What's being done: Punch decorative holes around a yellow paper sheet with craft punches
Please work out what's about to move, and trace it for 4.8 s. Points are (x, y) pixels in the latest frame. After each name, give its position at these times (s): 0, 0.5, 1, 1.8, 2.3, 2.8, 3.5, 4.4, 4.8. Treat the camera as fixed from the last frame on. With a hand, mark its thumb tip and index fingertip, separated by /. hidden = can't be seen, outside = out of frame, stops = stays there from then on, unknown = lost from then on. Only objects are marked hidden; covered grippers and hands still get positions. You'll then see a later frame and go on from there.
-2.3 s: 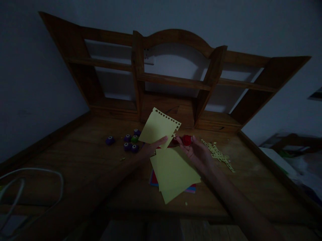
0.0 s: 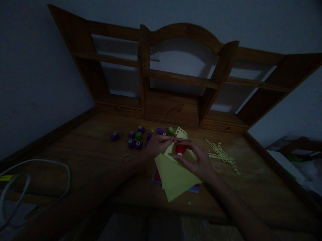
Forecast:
yellow paper sheet with punched edges: (175, 145) (175, 144) (170, 135) (164, 132) (164, 131) (167, 137) (166, 137) (165, 125) (145, 114)
red craft punch: (181, 149) (182, 148) (194, 134) (182, 144) (182, 144) (184, 144) (194, 134) (191, 138) (192, 140)
left hand: (173, 140)/(176, 141) (172, 139)/(173, 141) (162, 129)/(164, 132) (177, 145)/(179, 141) (175, 145)/(180, 145) (163, 129)/(163, 128) (158, 128)/(156, 120) (164, 124)/(161, 119) (143, 122)/(141, 116)
right hand: (178, 158)/(178, 145) (179, 159)/(180, 144) (202, 133)/(197, 132) (185, 139)/(182, 139) (185, 140)/(181, 140) (186, 141)/(182, 138) (198, 133)/(195, 133) (194, 137)/(194, 134) (196, 136)/(195, 133)

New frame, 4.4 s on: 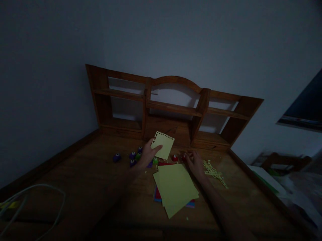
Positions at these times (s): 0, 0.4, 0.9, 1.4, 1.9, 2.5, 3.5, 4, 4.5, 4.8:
yellow paper sheet with punched edges: (163, 145) (146, 136) (147, 130) (148, 130) (153, 132) (160, 140) (164, 142) (168, 145) stops
green craft punch: (155, 161) (155, 161) (155, 161) (155, 161) (156, 159) (180, 152) (178, 152) (176, 154) stops
left hand: (162, 145)/(159, 140) (145, 143)/(142, 138) (147, 139)/(146, 139) (147, 139)/(146, 139) (149, 138)/(150, 141) (156, 143)/(155, 145) (165, 151)/(163, 160) (167, 155)/(164, 163) (166, 155)/(166, 155) (167, 156)/(168, 155)
right hand: (187, 155)/(187, 153) (189, 154)/(188, 152) (186, 155)/(185, 153) (157, 162)/(154, 157) (156, 163)/(154, 158) (180, 152)/(179, 149) (180, 154)/(179, 152) (179, 154)/(177, 153) (178, 154)/(177, 155) (177, 155)/(176, 154)

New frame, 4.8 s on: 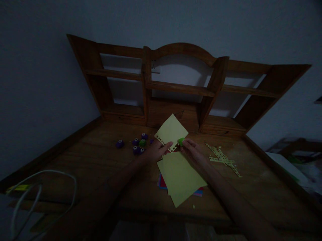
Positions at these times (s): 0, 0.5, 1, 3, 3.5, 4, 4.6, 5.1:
yellow paper sheet with punched edges: (172, 132) (170, 133) (169, 135) (172, 135) (171, 137) (170, 136) (170, 142) (169, 139)
green craft punch: (181, 141) (178, 145) (177, 147) (180, 144) (177, 146) stops
left hand: (172, 143)/(173, 142) (173, 145)/(173, 137) (172, 147)/(174, 141) (184, 154)/(182, 142) (172, 140)/(175, 139) (175, 142)/(178, 141) (182, 149)/(181, 144) (182, 149)/(182, 142)
right hand: (183, 142)/(182, 141) (179, 145)/(179, 146) (179, 146)/(181, 150) (182, 144)/(183, 149) (180, 145)/(180, 151) (180, 145)/(179, 148) (178, 147)/(179, 151) (178, 147)/(178, 148)

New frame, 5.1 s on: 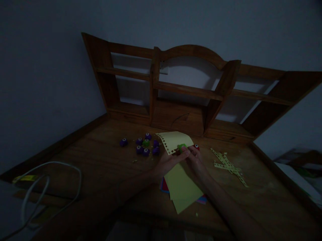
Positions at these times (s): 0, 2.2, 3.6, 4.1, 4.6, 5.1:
yellow paper sheet with punched edges: (174, 141) (172, 134) hidden (175, 137) stops
left hand: (188, 152)/(187, 145) (174, 138)/(177, 136) unknown

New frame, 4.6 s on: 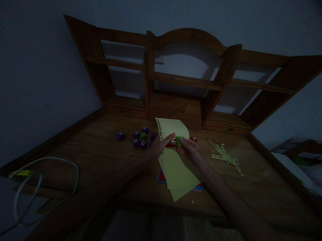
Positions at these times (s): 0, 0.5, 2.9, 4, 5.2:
yellow paper sheet with punched edges: (172, 129) (173, 129) (164, 130) (158, 129) (160, 129)
green craft punch: (179, 141) (180, 141) (185, 139) (189, 136) (189, 145)
left hand: (174, 135)/(176, 134) (178, 137)/(180, 136) (167, 130)/(171, 131) (163, 128)/(167, 131) (165, 128)/(171, 136)
right hand: (181, 139)/(180, 143) (182, 139)/(184, 147) (182, 147)/(192, 137) (193, 133)/(189, 138) (189, 138)/(182, 141)

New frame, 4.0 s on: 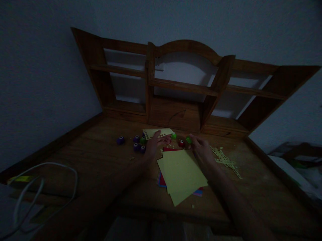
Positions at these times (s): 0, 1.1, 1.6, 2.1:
green craft punch: (189, 140) (188, 149) (186, 144) (181, 145)
right hand: (192, 137)/(188, 142) (188, 142)/(181, 145) (190, 141)/(180, 141) (185, 145)/(178, 142)

